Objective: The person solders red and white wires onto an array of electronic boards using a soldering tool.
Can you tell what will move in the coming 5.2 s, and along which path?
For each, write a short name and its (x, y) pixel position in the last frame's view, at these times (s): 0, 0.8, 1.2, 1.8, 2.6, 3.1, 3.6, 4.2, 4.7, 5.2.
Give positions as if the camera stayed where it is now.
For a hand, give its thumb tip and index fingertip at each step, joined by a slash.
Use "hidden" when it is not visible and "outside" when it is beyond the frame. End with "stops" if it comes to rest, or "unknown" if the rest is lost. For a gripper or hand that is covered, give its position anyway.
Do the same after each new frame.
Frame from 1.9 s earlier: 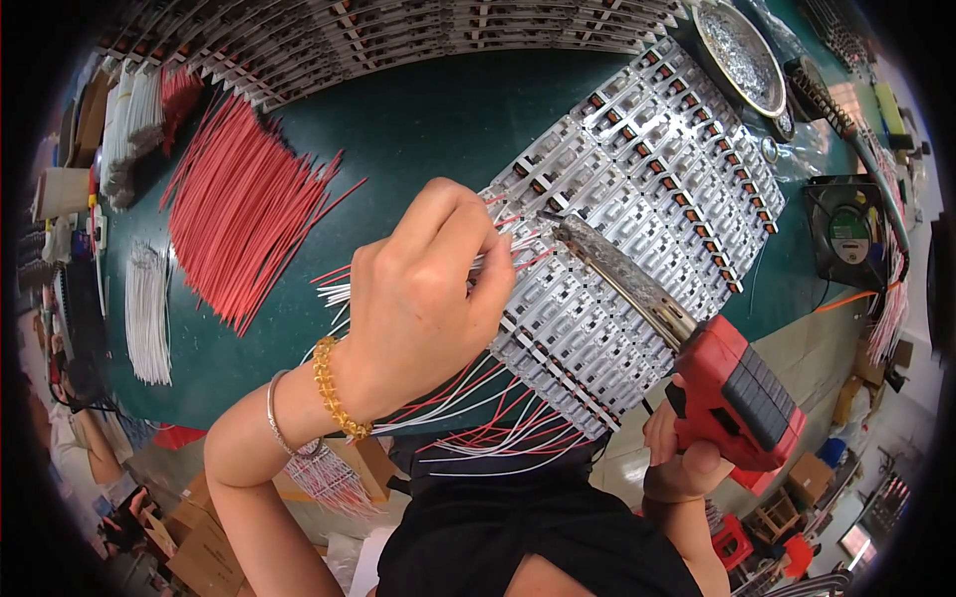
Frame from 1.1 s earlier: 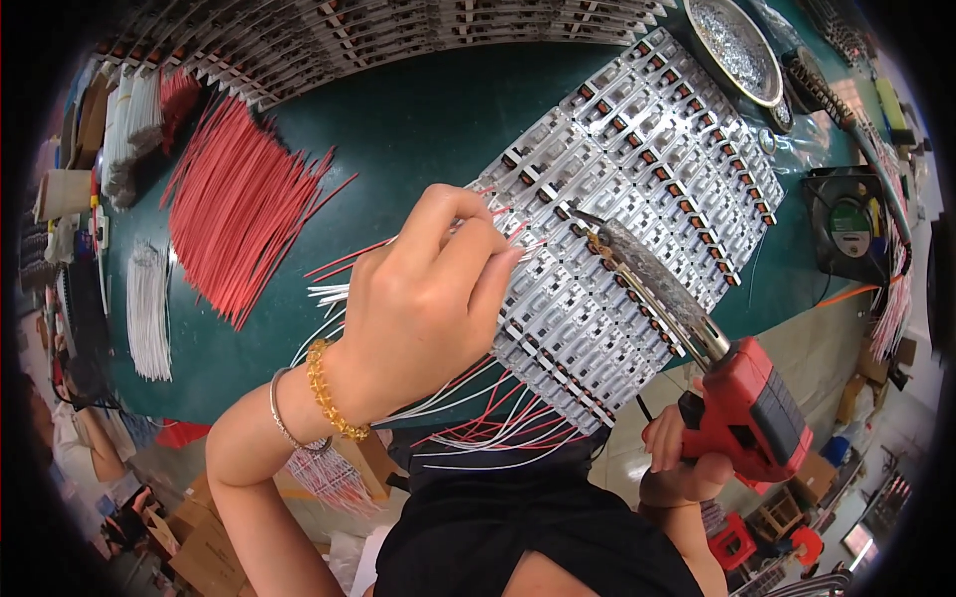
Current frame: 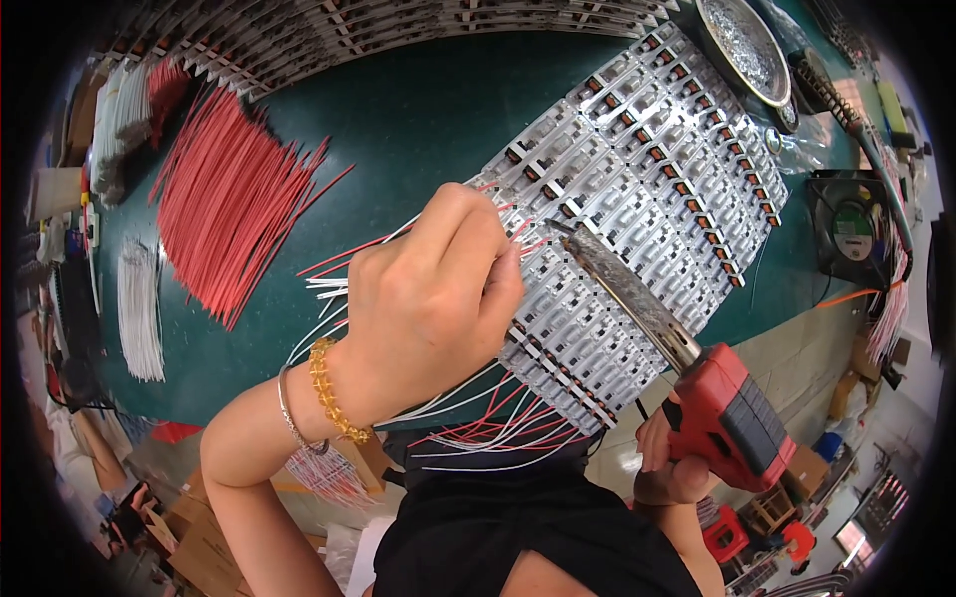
red soldering gun: (705, 373) (723, 378) (704, 381) (705, 389) (703, 389) (712, 400) (711, 401) (726, 403) (712, 407) (716, 408)
bunch of white wires: (423, 264) (442, 282) (435, 274) (438, 279) (447, 279) (449, 280) (450, 286) (498, 275) (468, 295) (465, 294)
left hand: (492, 251)/(487, 255) (515, 262)/(513, 263) (512, 263)/(511, 265) (512, 261)/(510, 263) (526, 274)/(529, 274) (527, 272)/(527, 274) (531, 272)/(531, 269) (509, 272)/(514, 270) (550, 289)/(543, 305) (549, 292)/(540, 308)
right hand: (696, 473)/(658, 411) (710, 481)/(675, 373) (702, 485)/(676, 406) (700, 486)/(669, 443) (695, 488)/(678, 417) (706, 487)/(661, 448) (696, 500)/(670, 394) (711, 498)/(679, 398) (696, 507)/(675, 407) (694, 503)/(676, 414)

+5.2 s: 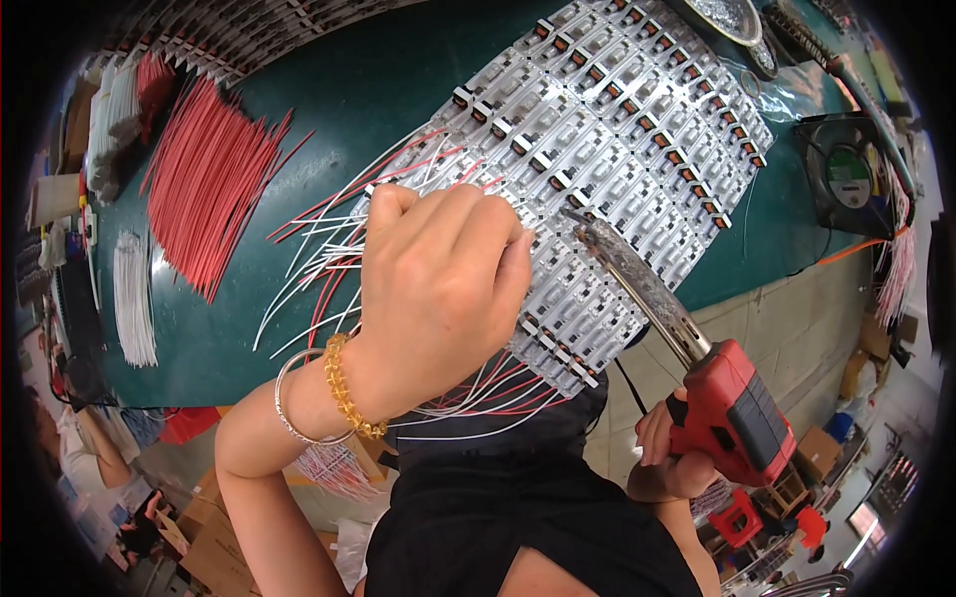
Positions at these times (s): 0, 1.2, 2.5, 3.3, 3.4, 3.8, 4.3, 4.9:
red soldering gun: (713, 369) (702, 378) (701, 388) (721, 404) (714, 401) (719, 403) (750, 404) (755, 387)
bunch of white wires: (423, 245) (442, 257) (458, 268) (474, 279) (478, 279) (475, 281) (463, 291) hidden
left hand: (512, 240)/(500, 254) (520, 250)/(524, 250) (535, 261)/(537, 265) (553, 272)/(555, 280) (558, 277)/(559, 283) (558, 275)/(557, 282) (561, 273)/(558, 276) (131, 281)/(127, 279)
right hand: (694, 475)/(671, 378) (692, 478)/(675, 408) (687, 487)/(679, 412) (713, 499)/(682, 394) (706, 498)/(676, 413) (699, 500)/(671, 412) (721, 502)/(690, 399) (729, 482)/(701, 382)

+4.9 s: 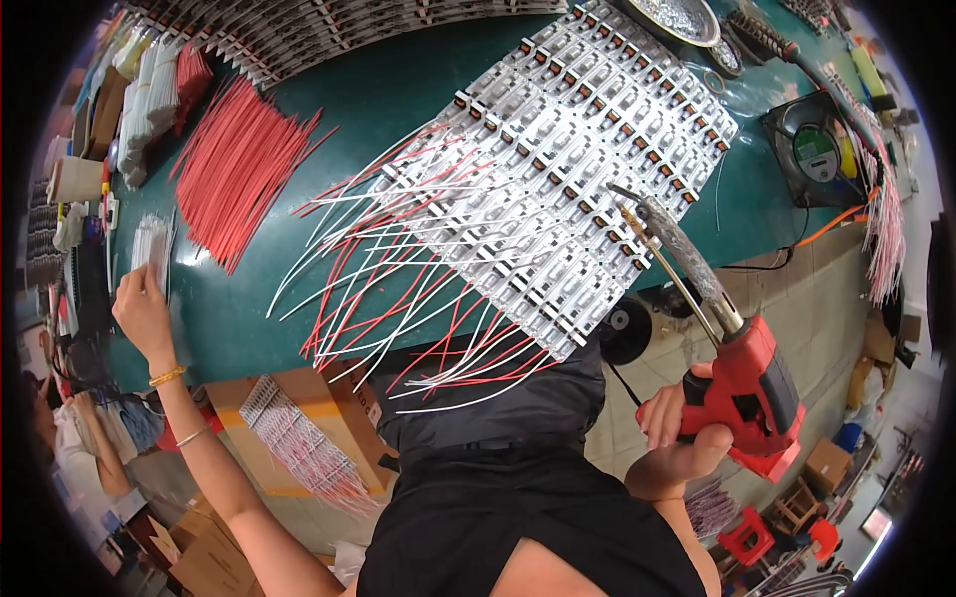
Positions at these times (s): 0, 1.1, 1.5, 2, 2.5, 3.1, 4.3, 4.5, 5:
red soldering gun: (742, 346) (745, 396) (706, 390) (708, 393) (713, 397) (719, 398) (726, 410) (714, 410) (715, 410)
bunch of white wires: (148, 260) (491, 290) (493, 282) (494, 282) (494, 282) (498, 294) (516, 302) stops
left hand: (146, 270)/(142, 268) (548, 269)/(545, 271) (557, 267)/(554, 269) unknown
right hand: (729, 441)/(691, 353) (728, 485)/(698, 386) (697, 477)/(678, 422) (692, 482)/(674, 416) (703, 485)/(678, 401) (716, 486)/(680, 401) (715, 496)/(684, 406) (703, 491)/(681, 418) (698, 494)/(674, 424)

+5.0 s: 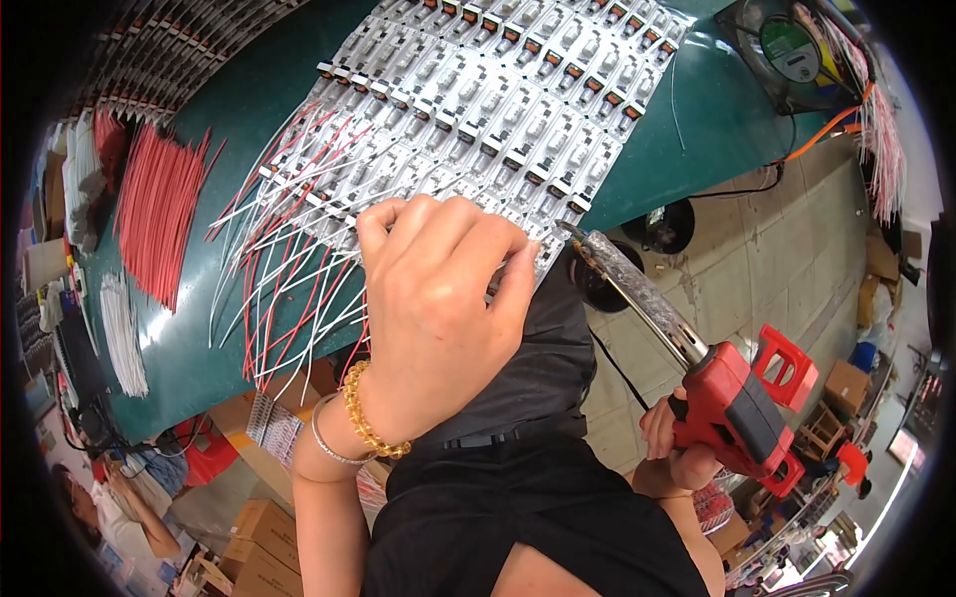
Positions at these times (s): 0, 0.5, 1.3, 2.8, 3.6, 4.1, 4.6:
red soldering gun: (711, 370) (708, 368) (696, 377) (926, 213) (618, 104) (680, 200) (664, 263)
bunch of red wires: hidden hidden hidden (166, 211) (276, 160) (301, 195) (316, 200)
right hand: (697, 475)/(666, 388) (701, 476)/(669, 377) (679, 472)/(674, 397) (874, 321)/(869, 192) (664, 295)/(606, 176) (709, 377)/(621, 237) (675, 406)/(619, 304)

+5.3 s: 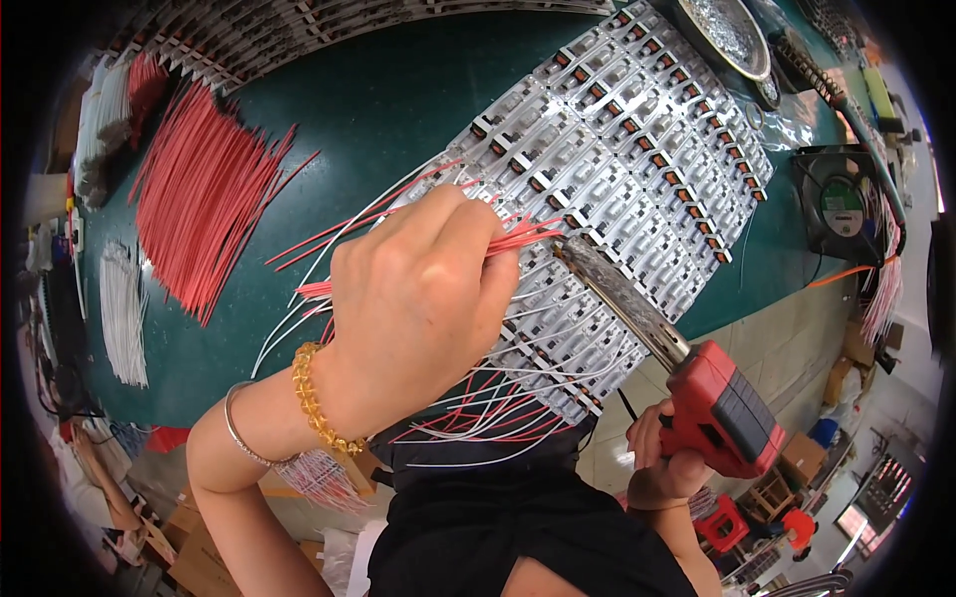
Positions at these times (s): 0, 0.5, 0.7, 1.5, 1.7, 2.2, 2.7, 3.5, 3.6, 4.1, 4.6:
red soldering gun: (695, 370) (710, 377) (723, 381) (713, 387) (719, 390) (710, 392) (719, 394) (709, 396) (706, 397) (715, 399) (732, 407)
bunch of red wires: (438, 258) (436, 259) (436, 262) (454, 276) (451, 273) (476, 289) (476, 287) (490, 304) (490, 305) (490, 302) (487, 309)
left hand: (498, 251)/(469, 260) (497, 246)/(472, 251) (501, 247)/(495, 245) (511, 269)/(501, 268) (509, 264)/(503, 263) (522, 284)/(514, 283) (527, 284)/(516, 282) (538, 298)/(533, 291) (532, 292)/(531, 291) (530, 289)/(530, 289) (524, 301)/(528, 296)
right hand: (691, 472)/(656, 387) (694, 479)/(668, 376) (708, 481)/(672, 379) (702, 487)/(668, 394) (706, 491)/(673, 390) (708, 489)/(668, 403) (711, 491)/(677, 396) (710, 491)/(667, 411) (709, 491)/(665, 412) (715, 492)/(681, 401) (724, 494)/(695, 403)

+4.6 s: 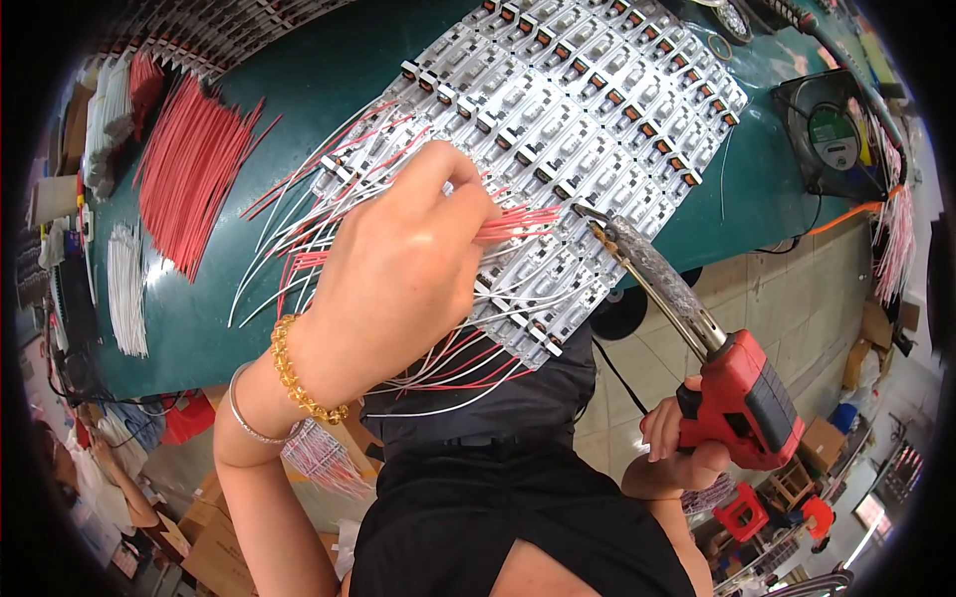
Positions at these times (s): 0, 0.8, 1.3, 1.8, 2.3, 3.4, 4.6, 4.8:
red soldering gun: (729, 360) (710, 366) (704, 368) (705, 368) (721, 368) (722, 383) (735, 396) (731, 393)
bunch of red wires: (432, 240) (453, 252) (452, 256) (450, 256) (446, 258) (463, 274) (484, 282) (484, 284)
left hand: (471, 232)/(472, 224) (505, 242)/(494, 231) (501, 245)/(494, 238) (497, 245)/(491, 239) (506, 249)/(493, 239) (527, 257)/(518, 264) (547, 270)/(539, 277) (548, 270)/(541, 275)
right hand: (723, 463)/(689, 360) (712, 466)/(673, 366) (706, 469)/(671, 384) (689, 468)/(677, 388) (712, 470)/(680, 365) (713, 480)/(695, 382) (724, 481)/(703, 396) (729, 489)/(697, 393)

